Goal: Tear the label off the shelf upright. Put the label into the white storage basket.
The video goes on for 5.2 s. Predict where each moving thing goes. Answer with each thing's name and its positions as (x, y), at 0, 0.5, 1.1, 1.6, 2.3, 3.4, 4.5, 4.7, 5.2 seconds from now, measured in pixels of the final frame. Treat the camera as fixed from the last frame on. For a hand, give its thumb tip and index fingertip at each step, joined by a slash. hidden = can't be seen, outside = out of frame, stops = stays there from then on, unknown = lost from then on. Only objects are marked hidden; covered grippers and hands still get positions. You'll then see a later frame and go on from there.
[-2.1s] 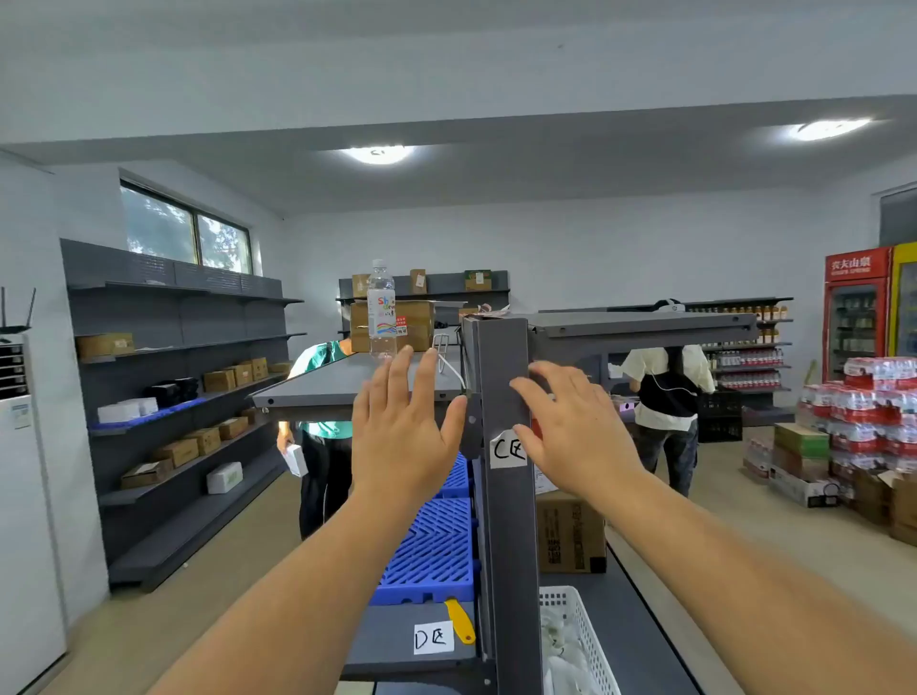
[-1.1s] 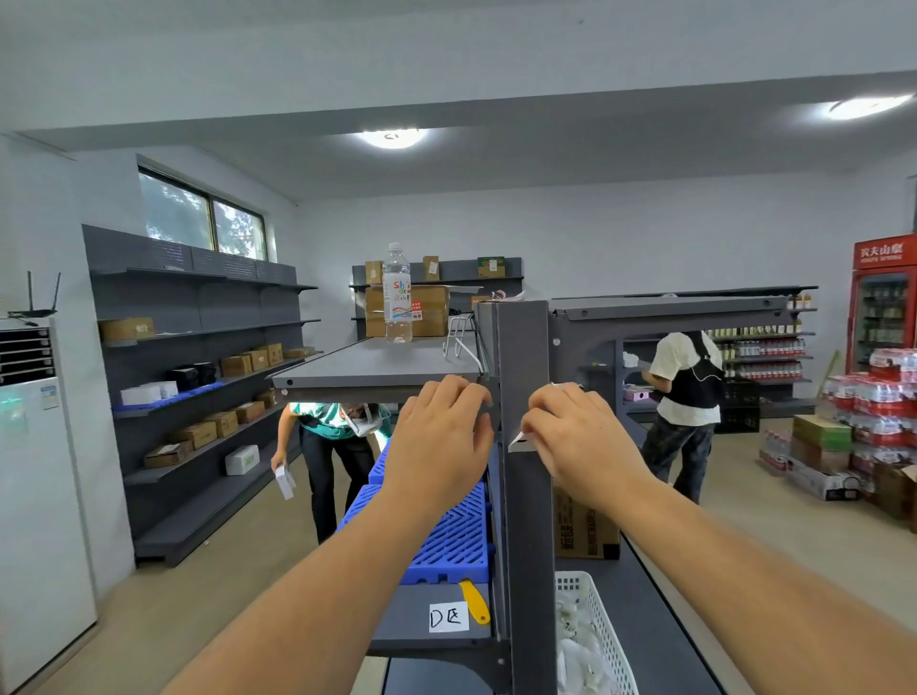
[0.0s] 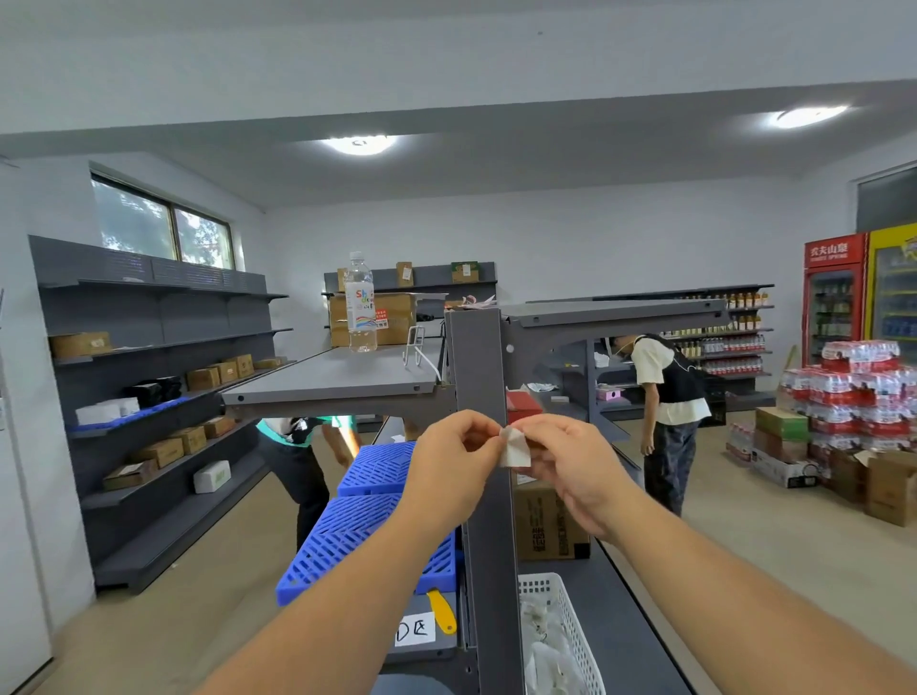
white label marked C区: (516, 449) (516, 448) (523, 457) (562, 553) hidden hidden hidden hidden hidden
white label marked D区: (414, 629) (414, 629) (414, 629) (414, 629) (414, 629) hidden (465, 528) (472, 519) (474, 514)
left hand: (501, 436)/(507, 437) (522, 457)/(522, 446) (518, 465)/(529, 445) (455, 511)/(466, 500) (399, 576)/(408, 573) (420, 625)/(427, 624) (450, 523)/(454, 520) (460, 531)/(462, 524) (460, 534)/(464, 526)
right hand: (521, 431)/(502, 435) (513, 453)/(511, 446) (528, 464)/(518, 460) (567, 542)/(558, 554) (549, 572)/(537, 578) (515, 563)/(505, 573) (481, 521)/(478, 530) (487, 519)/(481, 543) (475, 535)/(479, 552)

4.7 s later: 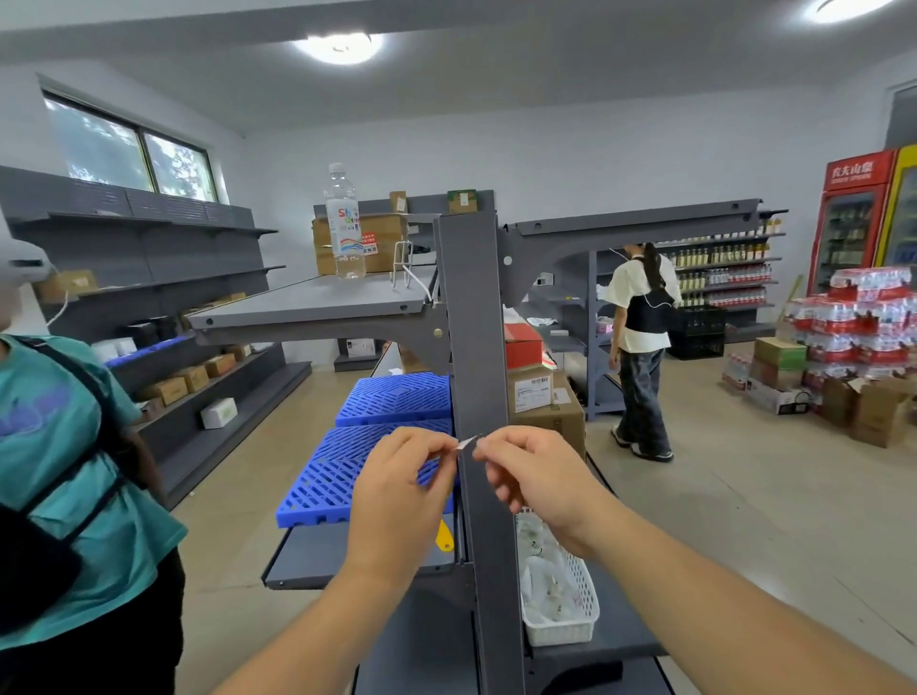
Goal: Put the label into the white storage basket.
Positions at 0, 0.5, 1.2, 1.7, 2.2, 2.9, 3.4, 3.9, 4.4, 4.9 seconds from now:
white label marked D区: (466, 443) (467, 438) (461, 438) (466, 440) (478, 471) (493, 476) (496, 479) (497, 480) (504, 479) (509, 485)
left hand: (453, 455)/(455, 448) (453, 458)/(456, 449) (447, 457)/(451, 449) (455, 461)/(457, 452) (471, 464)/(481, 468) (478, 483)/(488, 490) (482, 487)/(490, 492) (483, 485)/(488, 497) (489, 478)/(496, 490) (498, 493)/(505, 494)
right hand: (481, 442)/(474, 466) (468, 458)/(472, 475) (468, 457)/(462, 468) (467, 454)/(460, 469) (477, 454)/(471, 471) (489, 477)/(489, 495) (492, 479)/(492, 494) (494, 479)/(490, 498) (501, 481)/(499, 502) (508, 486)/(500, 504)

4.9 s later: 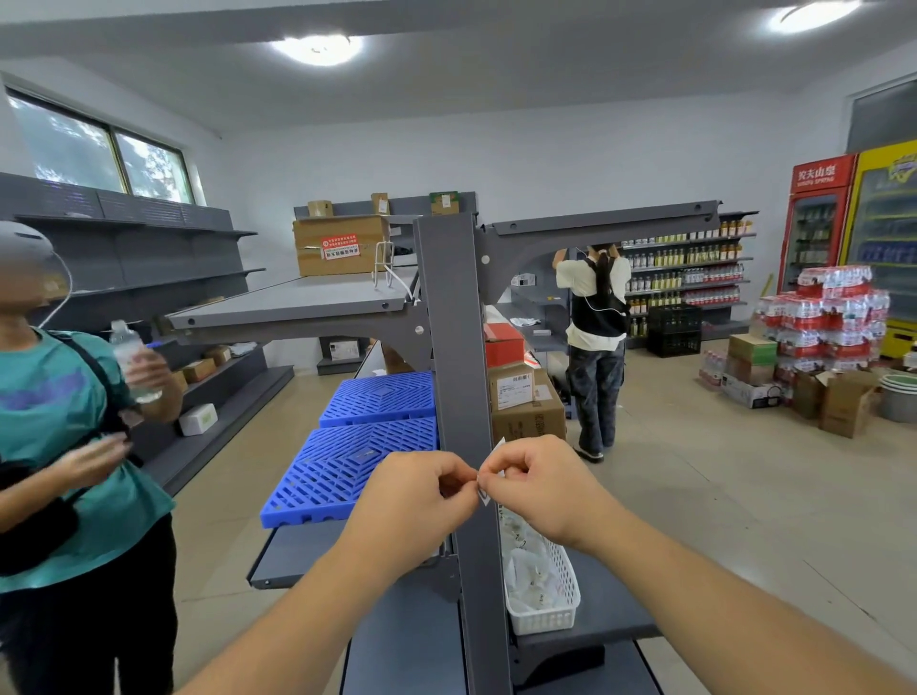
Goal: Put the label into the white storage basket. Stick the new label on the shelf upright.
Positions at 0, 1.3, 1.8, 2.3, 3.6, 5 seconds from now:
white label marked D区: (489, 473) (487, 466) (574, 464) (650, 478) hidden (460, 351)
white label backing paper: hidden (474, 470) (504, 524) (565, 565) hidden hidden
left hand: (478, 481)/(485, 483) (459, 474)/(475, 485) (485, 533)/(497, 556) (571, 597)/(576, 594) (518, 439)/(515, 405) (437, 344)/(426, 330)
right hand: (488, 475)/(480, 492) (507, 477)/(504, 487) (582, 466)/(582, 469) (662, 482)/(664, 485) (509, 427)/(503, 437) (482, 338)/(480, 352)

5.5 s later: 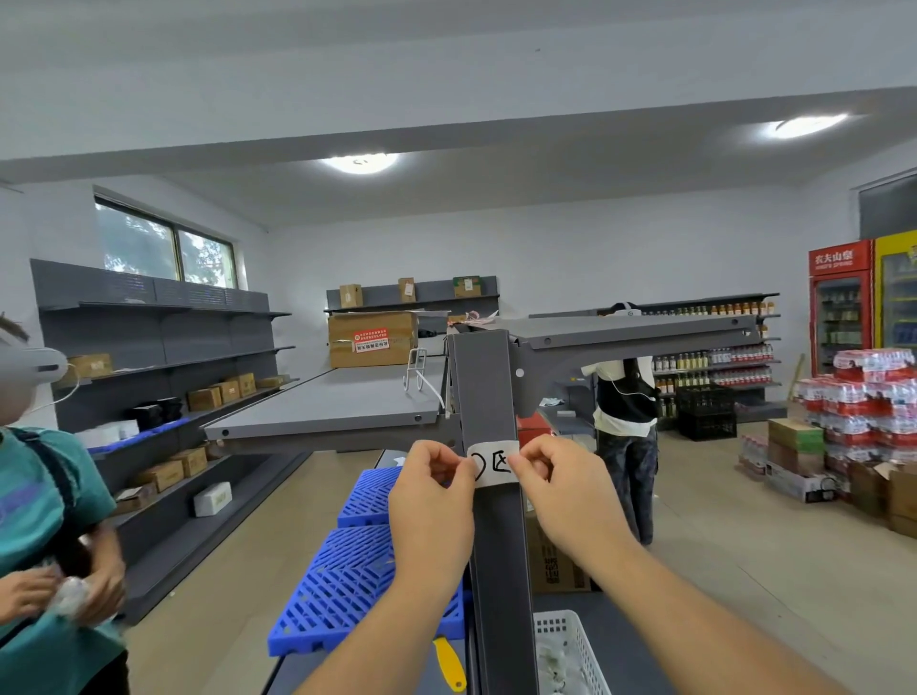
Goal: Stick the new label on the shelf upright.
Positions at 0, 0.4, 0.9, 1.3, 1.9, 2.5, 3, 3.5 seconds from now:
left hand: (469, 458)/(464, 464) (467, 457)/(461, 466) (466, 456)/(460, 461) (469, 457)/(463, 452) (464, 434)/(467, 451) (481, 429)/(465, 452) (475, 468)/(467, 460) (473, 469)/(468, 457)
right hand: (515, 454)/(521, 477) (513, 451)/(522, 476) (513, 449)/(519, 472) (514, 450)/(525, 462) (510, 431)/(514, 440) (513, 434)/(512, 441) (505, 468)/(514, 455) (510, 442)/(509, 452)

